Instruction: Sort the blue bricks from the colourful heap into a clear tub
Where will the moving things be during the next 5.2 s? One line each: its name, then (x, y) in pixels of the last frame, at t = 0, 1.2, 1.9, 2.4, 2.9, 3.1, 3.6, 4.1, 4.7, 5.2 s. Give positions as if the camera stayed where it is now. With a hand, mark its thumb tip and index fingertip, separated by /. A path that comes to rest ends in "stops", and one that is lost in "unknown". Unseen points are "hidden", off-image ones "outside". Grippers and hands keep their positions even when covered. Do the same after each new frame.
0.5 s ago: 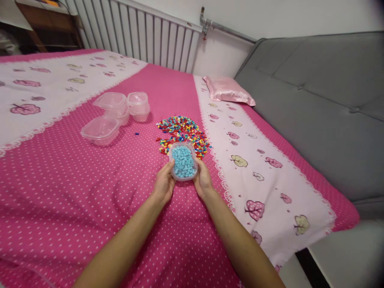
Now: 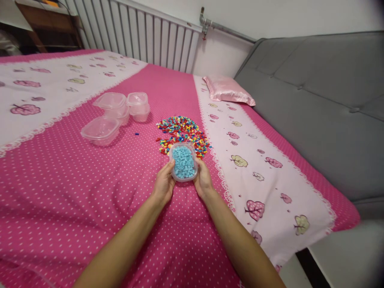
clear lidded tub of blue bricks: (184, 162) (189, 172) (189, 173) (189, 173) (187, 170) (183, 164) (183, 162) (184, 164) (185, 165) (183, 162)
left hand: (175, 161)/(179, 159) (181, 163)/(187, 164) (181, 163)/(186, 165) (182, 163)/(185, 168) (179, 160)/(184, 162) (172, 158)/(177, 156) (173, 160)/(177, 158) (181, 164)/(182, 161) (183, 165)/(183, 161) (180, 162)/(180, 159)

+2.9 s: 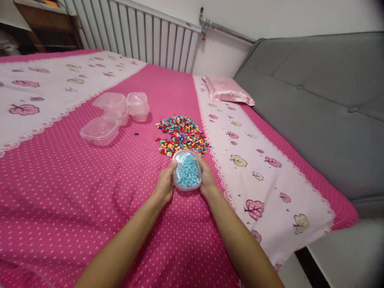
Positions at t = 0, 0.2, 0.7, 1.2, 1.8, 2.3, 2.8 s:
clear lidded tub of blue bricks: (187, 170) (182, 164) (183, 162) (183, 164) (185, 165) (183, 162) (180, 160)
left hand: (178, 160)/(184, 162) (171, 158)/(177, 156) (173, 160)/(176, 158) (181, 164)/(182, 161) (183, 165)/(183, 161) (180, 162)/(180, 159) (182, 160)/(180, 157)
right hand: (197, 153)/(188, 155) (196, 156)/(188, 156) (193, 158)/(188, 157) (197, 154)/(187, 157) (196, 155)/(189, 158) (195, 155)/(188, 156) (174, 174)/(190, 151)

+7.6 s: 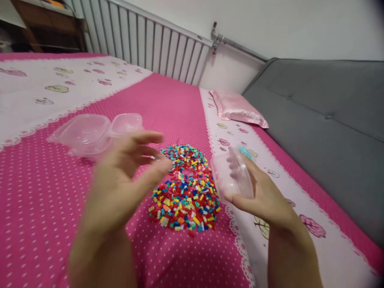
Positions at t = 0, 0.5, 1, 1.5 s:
empty clear plastic tub: (230, 178) (222, 181) (227, 186) (202, 165)
clear plastic lid: (240, 173) (227, 178) (234, 182) (249, 166)
right hand: (223, 192)/(227, 148) (220, 206)/(217, 160) (241, 202)/(223, 163) (249, 163)/(238, 161)

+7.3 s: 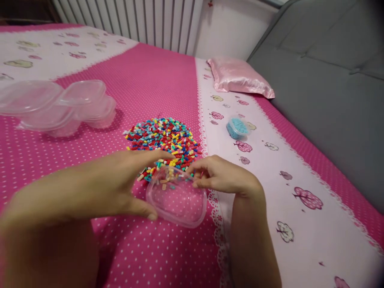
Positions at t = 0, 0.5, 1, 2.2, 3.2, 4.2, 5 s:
empty clear plastic tub: (176, 198) (158, 217) stops
right hand: (195, 185)/(184, 182) (198, 160)/(193, 159) (201, 156)/(201, 151) (199, 149)/(196, 144) (198, 145)/(196, 143) (197, 145)/(199, 142) (199, 140)/(201, 142)

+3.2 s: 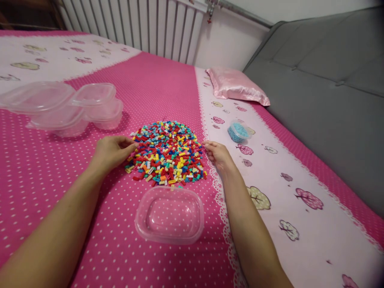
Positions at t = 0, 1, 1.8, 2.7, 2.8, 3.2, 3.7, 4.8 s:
right hand: (204, 146)/(202, 144) (203, 146)/(205, 144) (206, 141)/(208, 143) (200, 158)/(199, 158) (200, 157)/(199, 158) (199, 152)/(200, 152) (221, 136)/(215, 137) (203, 141)/(206, 143)

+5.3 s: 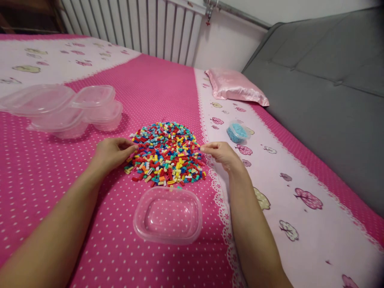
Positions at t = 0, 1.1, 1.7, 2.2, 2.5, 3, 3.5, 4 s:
handful of red bricks: hidden (211, 149) (218, 144) hidden hidden hidden (213, 147) (182, 185)
right hand: (198, 149)/(202, 149) (204, 146)/(205, 143) (231, 129)/(218, 128) (197, 151)/(200, 151) (197, 165)/(199, 165) (197, 156)/(208, 158) (214, 140)/(209, 139) (165, 198)/(170, 203)

